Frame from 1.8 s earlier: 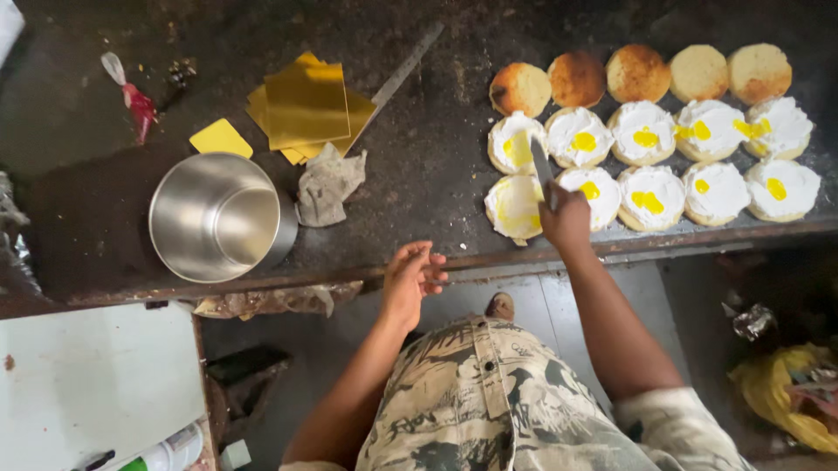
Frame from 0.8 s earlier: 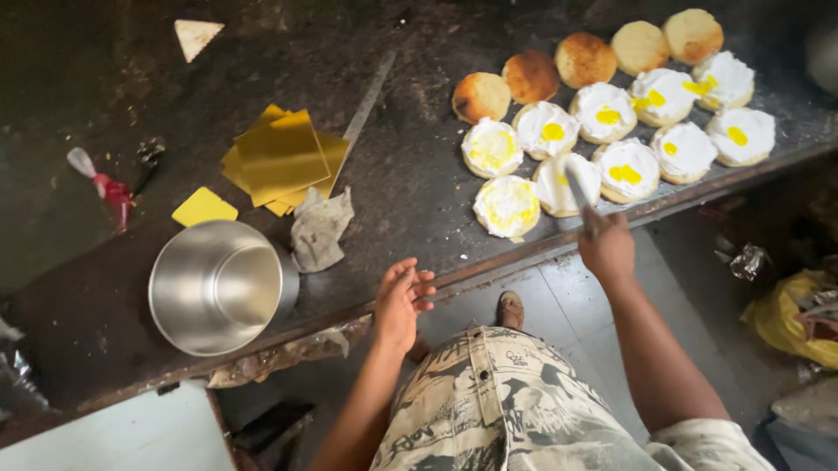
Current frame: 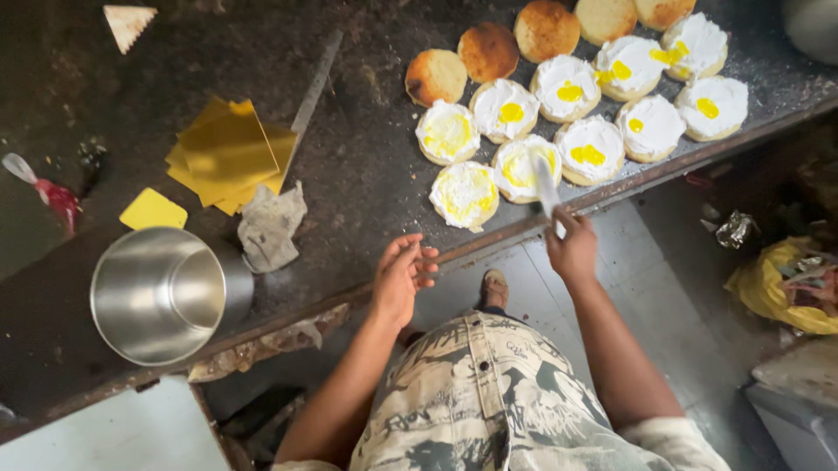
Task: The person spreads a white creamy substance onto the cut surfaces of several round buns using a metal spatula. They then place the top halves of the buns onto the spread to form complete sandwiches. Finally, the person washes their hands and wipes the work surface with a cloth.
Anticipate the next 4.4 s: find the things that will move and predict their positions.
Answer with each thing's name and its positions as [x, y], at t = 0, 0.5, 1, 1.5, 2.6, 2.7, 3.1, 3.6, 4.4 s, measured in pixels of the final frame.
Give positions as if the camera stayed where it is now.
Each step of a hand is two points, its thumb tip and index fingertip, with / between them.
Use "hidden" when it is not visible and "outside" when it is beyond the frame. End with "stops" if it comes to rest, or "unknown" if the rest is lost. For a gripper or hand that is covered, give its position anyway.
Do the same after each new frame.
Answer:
metal spatula: [550, 198] [529, 220] [520, 198] [524, 206] [534, 155] [544, 138] [526, 144] [474, 155] [521, 135]
left hand: [413, 246]/[418, 238] [420, 243]/[427, 236] [422, 240]/[429, 236] [415, 237]/[422, 230] [313, 97]/[279, 37] [296, 106]/[258, 39] [244, 191]/[188, 105] [307, 328]/[262, 215] [385, 232]/[398, 200]
right hand: [548, 232]/[556, 212] [540, 242]/[544, 221] [528, 233]/[527, 212] [529, 247]/[527, 224] [542, 186]/[542, 163] [548, 171]/[548, 148] [537, 178]/[532, 151] [482, 178]/[476, 159] [526, 166]/[531, 145]

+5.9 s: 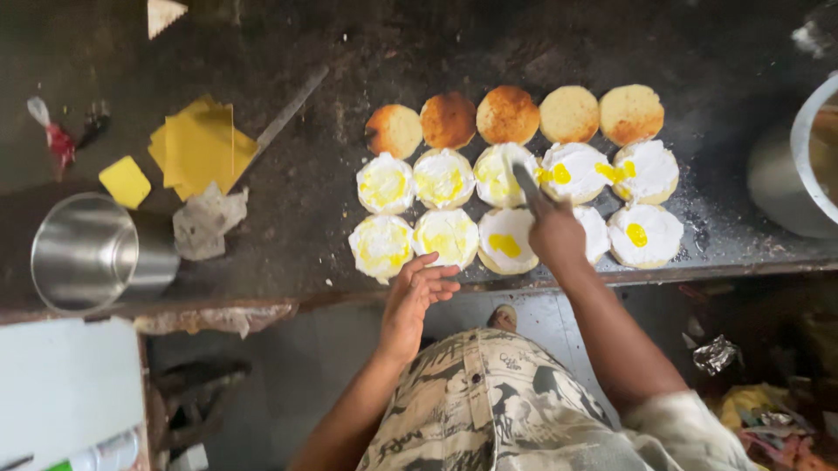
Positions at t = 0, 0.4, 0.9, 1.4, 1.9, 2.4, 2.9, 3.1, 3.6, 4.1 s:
metal spatula: [532, 194] [526, 217] [532, 268] [546, 263] [530, 261] [530, 278] [524, 280] [546, 278] [585, 276] [569, 292]
left hand: [416, 278]/[435, 257] [390, 259]/[416, 246] [379, 247]/[413, 243] [392, 250]/[430, 248] [411, 272]/[440, 257] [401, 268]/[436, 257] [386, 251]/[424, 251] [388, 248]/[426, 251] [420, 262]/[455, 263] [442, 297]/[474, 289]
right hand: [539, 224]/[532, 193] [529, 243]/[529, 218] [527, 301]/[537, 282] [539, 292]/[548, 275] [533, 291]/[535, 269] [541, 313]/[539, 290] [523, 316]/[529, 297] [539, 311]/[549, 293] [581, 305]/[589, 288] [583, 331]/[583, 306]

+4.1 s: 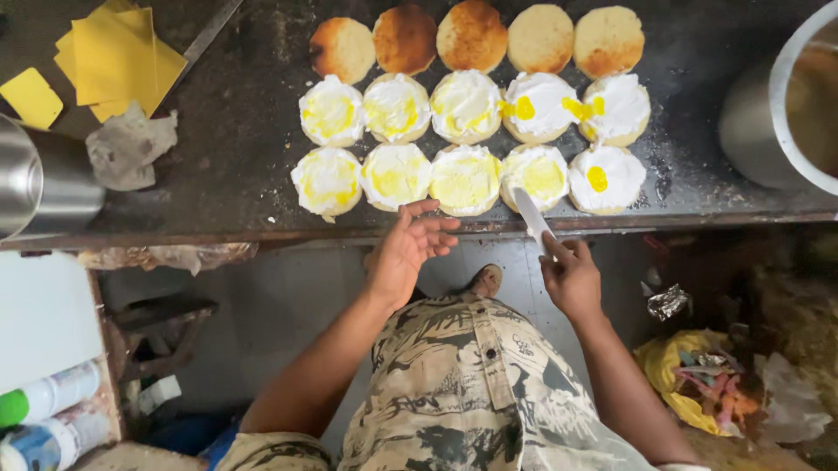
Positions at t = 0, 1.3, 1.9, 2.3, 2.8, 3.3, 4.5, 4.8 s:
metal spatula: [534, 221] [575, 166] [610, 229] [621, 216] [591, 209] [586, 157] [603, 167] [606, 149]
left hand: [400, 210]/[436, 206] [380, 133]/[419, 149] [441, 152]/[477, 173] [470, 182]/[509, 194] [458, 190]/[498, 197] [445, 162]/[486, 176] [459, 158]/[505, 162] [461, 179]/[507, 178]
right hand: [543, 260]/[546, 236] [563, 200]/[574, 175] [593, 256]/[609, 241] [615, 253]/[627, 229] [593, 244]/[600, 218] [590, 201]/[594, 173] [607, 206]/[614, 180] [618, 182]/[618, 158]

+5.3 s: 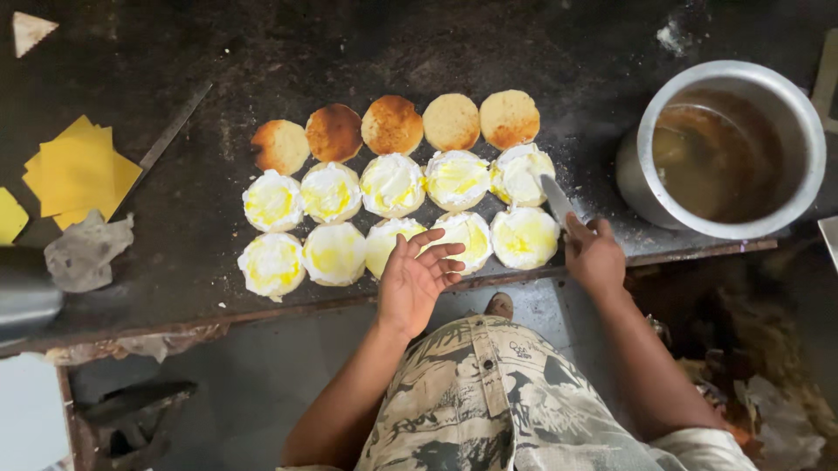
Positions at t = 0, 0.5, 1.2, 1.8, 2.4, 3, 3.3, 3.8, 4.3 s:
metal spatula: [560, 208] [510, 194] [510, 196] [509, 192] [534, 194] [511, 199] [504, 201] [451, 193] [514, 257]
left hand: [398, 237]/[442, 234] [391, 229]/[433, 233] [366, 230]/[410, 235] [366, 235]/[410, 241] [374, 238]/[418, 243] [379, 239]/[423, 243] [383, 246]/[422, 251] [352, 248]/[394, 250] [355, 243]/[396, 247]
right hand: [572, 242]/[571, 218] [515, 219]/[517, 205] [509, 219]/[511, 206] [512, 216]/[514, 203] [531, 216]/[542, 207] [518, 227]/[524, 210] [508, 229]/[516, 215] [462, 213]/[465, 199] [527, 290]/[536, 276]

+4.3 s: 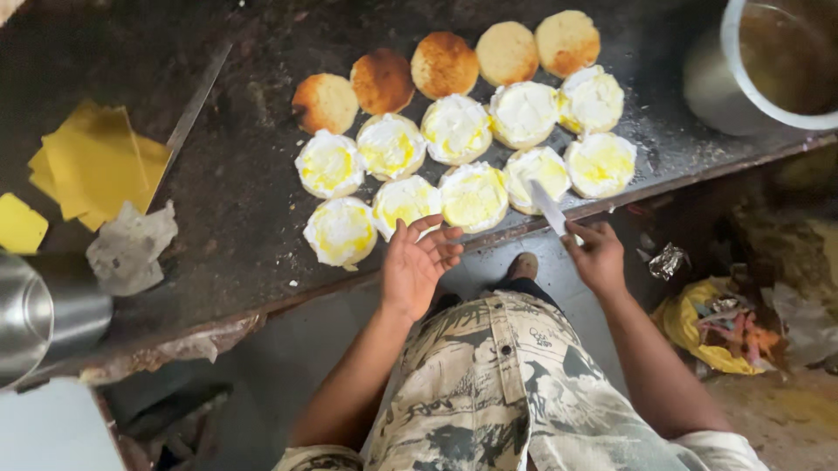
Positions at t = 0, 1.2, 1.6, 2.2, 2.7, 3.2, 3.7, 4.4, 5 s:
metal spatula: [550, 211] [581, 205] [547, 215] [501, 239] [478, 229] [474, 258] [484, 205] [331, 275] [381, 232]
left hand: [398, 222]/[439, 220] [442, 309]/[483, 294] [435, 337]/[475, 318] [377, 304]/[423, 289] [347, 266]/[393, 262] [324, 270]/[368, 265] [464, 258]/[466, 281] [339, 322]/[352, 339] [397, 272]/[394, 275]
right hand: [569, 242]/[576, 225] [578, 229]/[581, 211] [548, 235]/[549, 217] [516, 254]/[515, 238] [487, 257]/[493, 239] [495, 277]/[500, 257] [489, 210]/[484, 204] [450, 187]/[444, 170] [424, 240]/[417, 207]

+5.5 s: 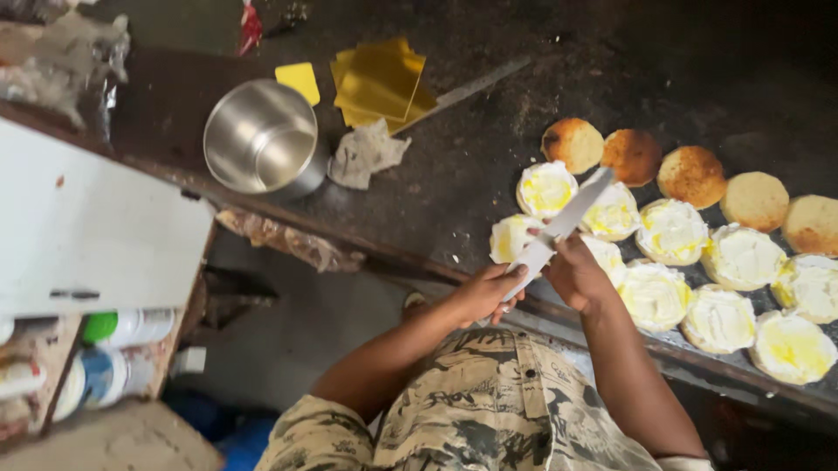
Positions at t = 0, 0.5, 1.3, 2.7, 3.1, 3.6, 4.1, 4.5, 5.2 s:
metal spatula: [557, 232] [639, 242] [413, 143] stops
cream-covered bun slice: [546, 190] [546, 190] [545, 198] [537, 245] [511, 243] [511, 243] [511, 243] [511, 243] [510, 228]
toasted bun top: [572, 145] [572, 145] [572, 145] [572, 145] [576, 149] [556, 130] [533, 225] [539, 241] [521, 205]
left hand: [517, 268]/[519, 286] [533, 286]/[518, 290] [524, 165]/[516, 182] [520, 225]/[519, 231] [546, 142]/[545, 154] [543, 135]/[545, 124] [513, 226]/[527, 213] [545, 228]/[550, 215] [502, 216]/[497, 186]
right hand: [557, 241]/[550, 227] [695, 286]/[699, 286] [622, 311]/[631, 302] [555, 257]/[566, 257] [596, 284]/[600, 277] [634, 303]/[630, 293] [551, 248]/[549, 232] [550, 264]/[558, 256] [549, 257]/[560, 244]

